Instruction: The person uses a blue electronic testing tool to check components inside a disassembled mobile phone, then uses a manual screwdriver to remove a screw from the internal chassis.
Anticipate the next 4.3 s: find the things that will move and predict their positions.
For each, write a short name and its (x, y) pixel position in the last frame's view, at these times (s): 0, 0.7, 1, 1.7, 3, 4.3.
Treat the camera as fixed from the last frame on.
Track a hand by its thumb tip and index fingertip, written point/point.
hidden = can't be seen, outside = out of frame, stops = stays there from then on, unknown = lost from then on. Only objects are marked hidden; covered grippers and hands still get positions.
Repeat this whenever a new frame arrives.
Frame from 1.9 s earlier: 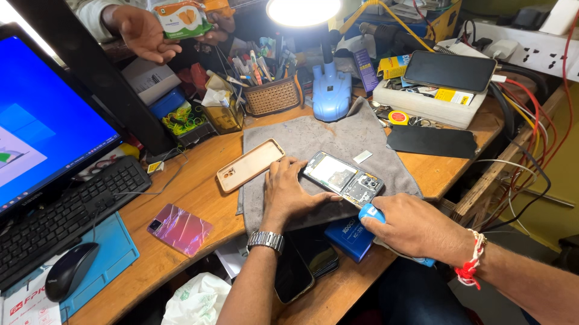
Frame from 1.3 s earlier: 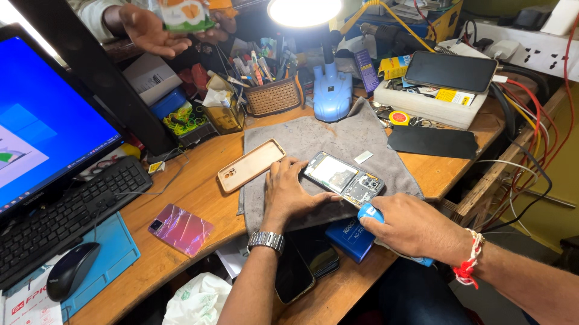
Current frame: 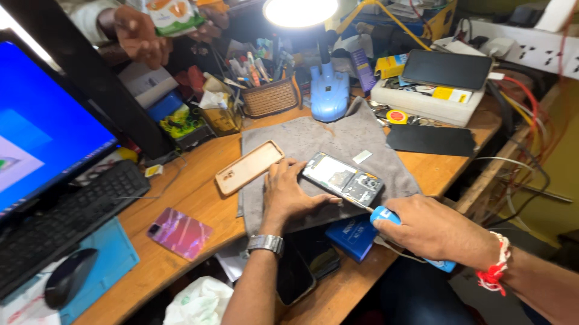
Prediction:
blue handheld electric tool with metal tip: (401, 231) (401, 231) (393, 229) (390, 228) (376, 217) (377, 219)
left hand: (335, 203)/(305, 166) (338, 202)/(306, 166) (336, 199)/(307, 166) (336, 200)/(306, 166) (329, 196)/(308, 165) (320, 189)/(306, 165)
right hand: (376, 221)/(391, 222) (372, 221)/(393, 223) (367, 218)/(384, 221) (365, 217)/(385, 223) (356, 209)/(376, 210) (358, 211)/(379, 211)

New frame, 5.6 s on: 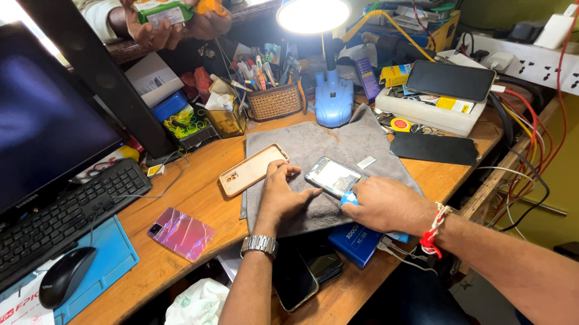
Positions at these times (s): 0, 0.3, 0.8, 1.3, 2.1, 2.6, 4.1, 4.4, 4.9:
blue handheld electric tool with metal tip: (366, 212) (362, 210) (364, 212) (363, 209) (361, 207) (361, 206) (343, 230) (342, 230) (337, 229)
left hand: (319, 192)/(298, 172) (318, 191)/(300, 176) (318, 192)/(301, 176) (319, 192)/(300, 177) (319, 191)/(300, 177) (319, 192)/(297, 178) (305, 183)/(300, 179) stops
right hand: (350, 205)/(368, 209) (347, 204)/(365, 207) (349, 204)/(365, 207) (346, 202)/(365, 204) (344, 200)/(363, 202) (342, 200)/(362, 202) (334, 198)/(320, 218) (334, 198)/(319, 218) (330, 200)/(315, 217)

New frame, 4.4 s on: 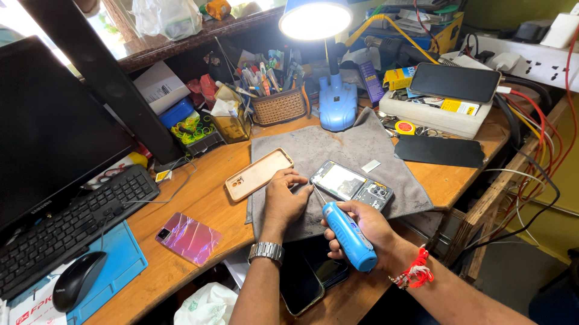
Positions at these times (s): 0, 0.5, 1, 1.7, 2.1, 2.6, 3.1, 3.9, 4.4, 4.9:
blue handheld electric tool with metal tip: (347, 235) (342, 234) (327, 235) (312, 233) (310, 231) (309, 227) (313, 221) (327, 208) (328, 203) (325, 208)
right hand: (339, 203)/(324, 222) (335, 204)/(320, 221) (327, 205)/(310, 220) (320, 203)/(301, 217) (318, 201)/(299, 214) (319, 199)/(296, 215) (323, 194)/(298, 206) (333, 184)/(311, 196) (336, 178)/(314, 190) (333, 182)/(311, 195)

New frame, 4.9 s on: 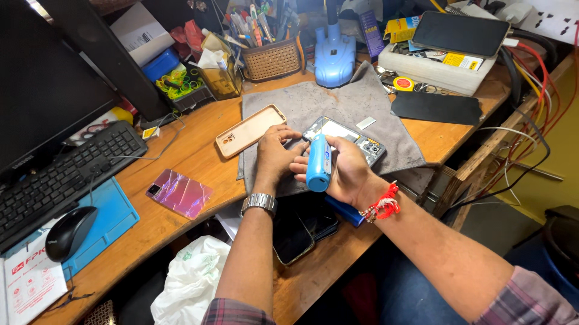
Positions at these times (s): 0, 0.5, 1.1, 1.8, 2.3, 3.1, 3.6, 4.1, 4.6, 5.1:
blue handheld electric tool with metal tip: (318, 162) (318, 162) (321, 160) (322, 163) (319, 164) (318, 162) (319, 162) (321, 163) (329, 169) (349, 184)
right hand: (327, 136)/(304, 149) (327, 136)/(306, 148) (329, 134)/(306, 147) (331, 135)/(307, 147) (329, 137)/(306, 148) (329, 137)/(305, 149) (330, 136)/(306, 148) (331, 136)/(308, 148) (340, 142)/(316, 155) (362, 153)/(337, 166)

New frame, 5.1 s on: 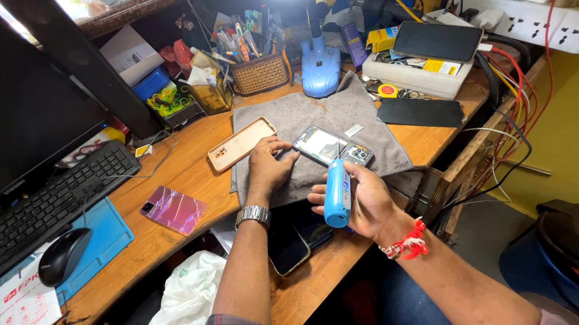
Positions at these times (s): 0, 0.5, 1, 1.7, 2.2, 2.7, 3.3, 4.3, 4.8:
blue handheld electric tool with metal tip: (337, 192) (338, 194) (351, 204) (351, 201) (349, 199) (367, 197) (371, 202) (369, 200) (368, 196)
right hand: (348, 162)/(325, 176) (348, 164)/(325, 177) (361, 172)/(338, 185) (358, 168)/(336, 183) (355, 167)/(335, 181) (371, 166)/(349, 182) (370, 171)/(350, 185) (368, 168)/(348, 182) (368, 166)/(348, 181)

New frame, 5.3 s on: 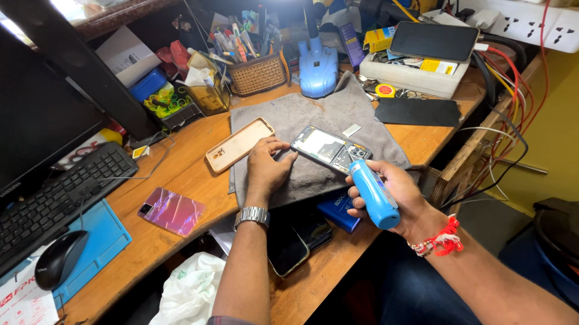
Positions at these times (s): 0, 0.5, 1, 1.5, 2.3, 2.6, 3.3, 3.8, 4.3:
blue handheld electric tool with metal tip: (373, 192) (367, 184) (359, 169) (355, 163) (353, 159) (354, 160) (415, 301) (393, 310) outside
left hand: (294, 154)/(288, 147) (294, 154)/(287, 146) (295, 155)/(288, 146) (296, 154)/(288, 146) (296, 154)/(289, 147) (297, 153)/(289, 145) (343, 238)/(344, 241) (318, 252)/(319, 257) (171, 247)/(195, 261)
right hand: (368, 161)/(349, 178) (362, 156)/(344, 173) (351, 143)/(340, 164) (341, 137)/(335, 157) (338, 133)/(334, 155) (342, 131)/(332, 150) (399, 280)/(381, 290) (393, 303)/(366, 302) outside

